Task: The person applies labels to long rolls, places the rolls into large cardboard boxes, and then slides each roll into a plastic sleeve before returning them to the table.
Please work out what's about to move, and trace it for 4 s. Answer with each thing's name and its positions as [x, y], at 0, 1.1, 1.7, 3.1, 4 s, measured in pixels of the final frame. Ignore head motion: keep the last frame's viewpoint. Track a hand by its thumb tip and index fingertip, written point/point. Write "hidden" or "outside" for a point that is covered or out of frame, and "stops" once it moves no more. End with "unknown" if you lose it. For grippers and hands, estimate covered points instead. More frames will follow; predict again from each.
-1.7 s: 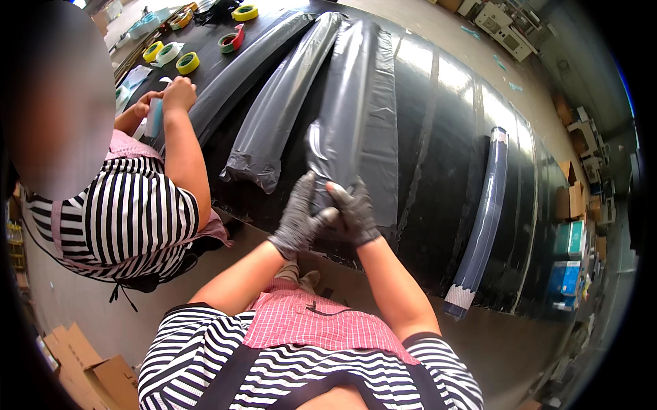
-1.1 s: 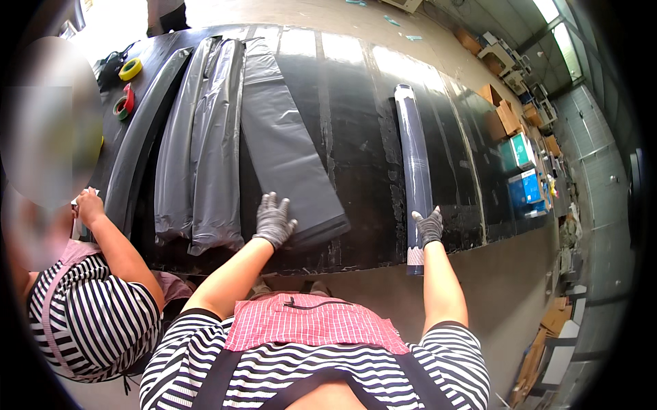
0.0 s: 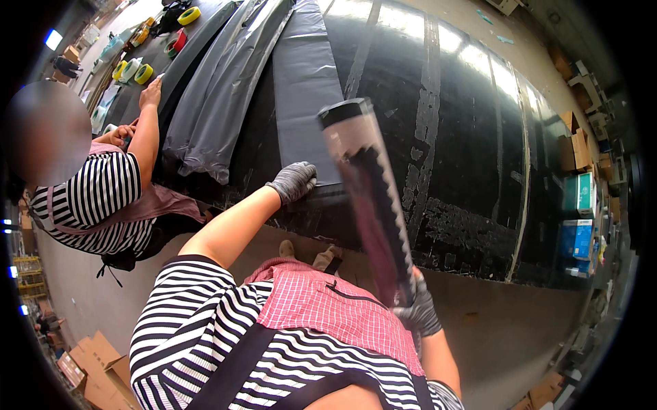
long dark roll in clear wrap: [380, 220] [325, 251] [314, 179] hidden hidden
grey plastic sleeve: [306, 97] [299, 94] [309, 76] [309, 116] [313, 120]
left hand: [315, 183]/[314, 179] [306, 173]/[296, 156] [315, 178]/[315, 175] [297, 231]/[301, 228] [294, 212]/[315, 198]
right hand: [393, 311]/[414, 268] [377, 351]/[379, 304] [330, 153]/[354, 144] [331, 237]/[334, 235] [379, 313]/[381, 309]

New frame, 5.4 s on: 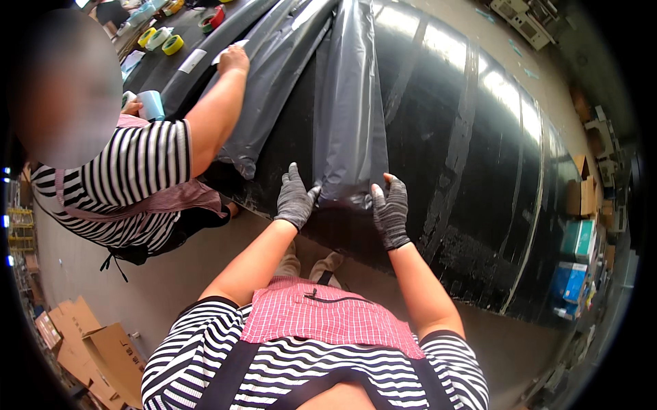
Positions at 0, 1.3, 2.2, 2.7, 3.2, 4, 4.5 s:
grey plastic sleeve: [350, 105] [330, 70] [344, 88] stops
spare grey plastic sleeves with logo: [319, 113] [369, 123] [449, 247] [425, 196] [422, 187] [545, 335] [538, 381]
left hand: [315, 185]/[300, 171] [312, 176]/[311, 161] [425, 272]/[434, 269] [406, 176]/[405, 162] [413, 249]/[416, 240] [559, 348]/[561, 340] [546, 380]/[543, 382]
right hand: [373, 187]/[386, 176] [391, 178]/[391, 183] [493, 326]/[488, 319] [484, 299]/[480, 296] [436, 330]/[435, 330] [458, 387]/[459, 387] [522, 377]/[538, 371]

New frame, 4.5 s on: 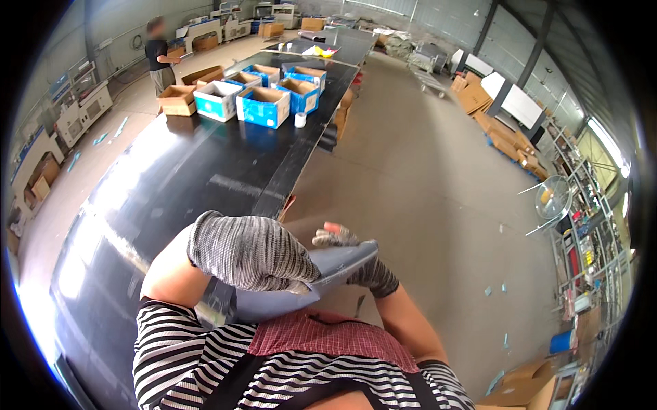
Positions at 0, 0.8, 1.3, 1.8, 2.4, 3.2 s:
spare grey plastic sleeves with logo: [318, 275] [343, 147] [355, 105] [328, 97] [302, 94] [337, 128]
left hand: [293, 285]/[309, 279] [341, 111]/[350, 111] [340, 108]/[348, 93] [300, 85]/[302, 93] [276, 97]/[261, 93] [347, 131]/[337, 133]
right hand: [328, 286]/[329, 223] [350, 175]/[345, 167] [371, 100]/[368, 97] [333, 80]/[328, 80] [304, 87]/[299, 84] [339, 123]/[328, 126]

